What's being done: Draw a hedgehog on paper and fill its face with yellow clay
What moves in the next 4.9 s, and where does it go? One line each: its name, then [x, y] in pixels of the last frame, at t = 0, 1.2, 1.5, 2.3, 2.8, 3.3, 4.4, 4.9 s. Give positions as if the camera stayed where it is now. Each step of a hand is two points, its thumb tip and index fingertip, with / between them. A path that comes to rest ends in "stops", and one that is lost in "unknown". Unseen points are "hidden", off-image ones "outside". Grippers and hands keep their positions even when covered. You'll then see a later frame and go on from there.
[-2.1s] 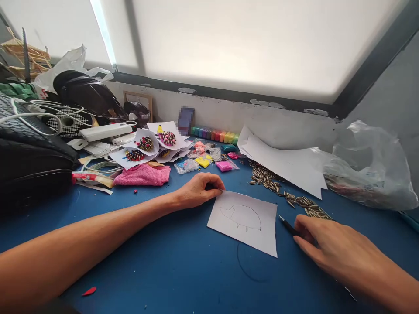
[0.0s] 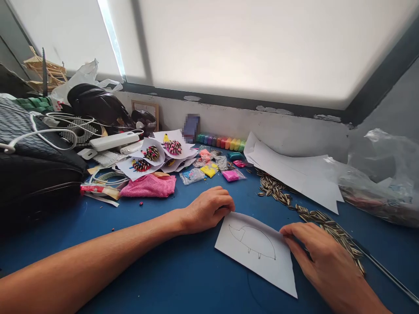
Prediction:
white paper with hedgehog drawing: [255, 249] [261, 249] [263, 252] stops
black pen: [367, 253] hidden hidden hidden [332, 232] [346, 237] hidden [374, 252]
silver craft knife: [395, 283] hidden hidden hidden [368, 285] [363, 278] hidden [349, 248]
pile of striped sunflower seeds: [308, 214] [308, 214] [308, 214] [308, 214] [309, 220] [293, 210] stops
left hand: [228, 207]/[230, 215] [241, 266]/[250, 218] [243, 266]/[250, 218] [243, 270]/[248, 211] [241, 270]/[248, 212] [241, 271]/[247, 211] [235, 274]/[246, 211] [241, 270]/[251, 212]

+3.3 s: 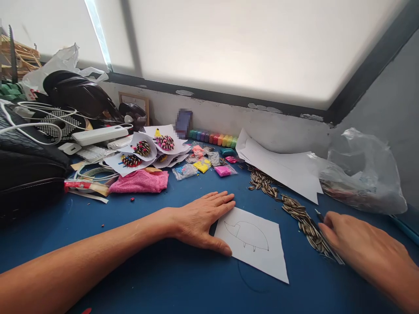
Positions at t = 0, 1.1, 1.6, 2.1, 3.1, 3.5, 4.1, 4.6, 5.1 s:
black pen: [324, 221] hidden [346, 233] [332, 213] [278, 213] [274, 218] [270, 218] stops
silver craft knife: [336, 256] hidden [327, 231] stops
left hand: [233, 257]/[239, 203] [228, 260]/[238, 203] [232, 256]/[243, 204] [234, 256]/[245, 213] [234, 257]/[244, 214] unknown

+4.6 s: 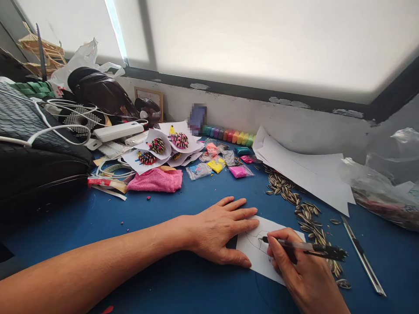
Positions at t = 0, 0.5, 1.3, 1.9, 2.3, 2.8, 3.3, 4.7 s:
black pen: [304, 247] [303, 246] [303, 247] [326, 250] [383, 219] [356, 242] [332, 211] [332, 211]
right hand: [269, 240]/[265, 246] [270, 240]/[266, 244] [271, 240]/[267, 245] [280, 236]/[277, 243] [344, 224]/[341, 236] [346, 242]/[341, 250] unknown

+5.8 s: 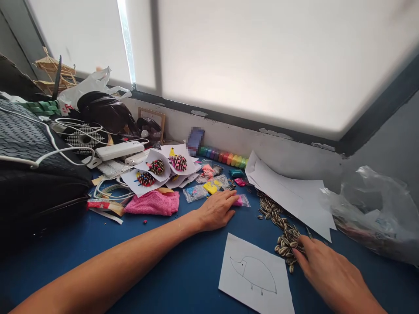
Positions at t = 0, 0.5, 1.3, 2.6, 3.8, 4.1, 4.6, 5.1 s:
small bag of yellow clay: [211, 187] [211, 185] [221, 191] [251, 242] [251, 243] [251, 244] [269, 236] [274, 240]
pile of striped sunflower seeds: [285, 235] [274, 217] [297, 234] stops
left hand: [234, 212]/[240, 202] [226, 202]/[236, 191] [219, 180]/[223, 183] [263, 242]/[253, 241] [262, 243]/[256, 246] [261, 247]/[254, 242] [273, 263]/[264, 254] [271, 253]/[266, 263]
right hand: [298, 245]/[299, 254] [279, 238]/[275, 233] [276, 242]/[269, 238] [267, 243]/[261, 254] [265, 248]/[257, 258] [263, 249]/[255, 261] [273, 246]/[277, 268] [272, 246]/[268, 263]

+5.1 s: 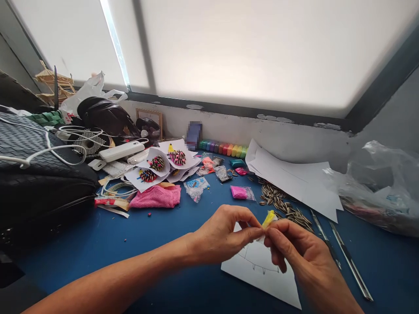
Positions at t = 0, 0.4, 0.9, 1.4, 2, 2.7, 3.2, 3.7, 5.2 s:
small bag of yellow clay: [268, 220] [266, 226] [265, 227] [268, 224] [263, 222] [261, 222] [258, 229] [252, 221] [250, 240]
left hand: [267, 233]/[263, 243] [256, 235]/[253, 244] [256, 236]/[247, 248] [258, 239]/[254, 250] [265, 243]/[257, 254] [257, 227]/[250, 241] [255, 241]/[261, 221] [249, 237]/[257, 223] [260, 227]/[258, 229]
right hand: [267, 226]/[265, 243] [268, 230]/[275, 254] [263, 236]/[266, 262] [264, 236]/[268, 262] [264, 238]/[269, 267] [270, 232]/[267, 251] [270, 231]/[275, 252] [272, 225]/[264, 224] [264, 228]/[256, 222]

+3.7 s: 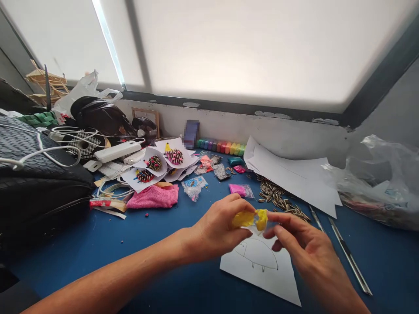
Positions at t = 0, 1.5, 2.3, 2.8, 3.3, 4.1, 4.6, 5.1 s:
small bag of yellow clay: [251, 219] [248, 238] [247, 247] [237, 228] [234, 229] [213, 186] [205, 187] [205, 187]
small piece of yellow clay: hidden [262, 223] [258, 227] [257, 229] [262, 233] [276, 219] [263, 219] [251, 225]
left hand: [248, 234]/[256, 220] [259, 224]/[257, 227] [251, 229]/[255, 237] [247, 210]/[246, 219] [251, 212]/[246, 222] [211, 187]/[220, 184] [249, 213]/[252, 212] [257, 221]/[254, 228]
right hand: [271, 222]/[263, 221] [263, 225]/[255, 220] [259, 227]/[260, 236] [258, 229]/[256, 233] [258, 232]/[257, 238] [275, 216]/[270, 223] [263, 220]/[259, 222] [254, 232]/[253, 225]

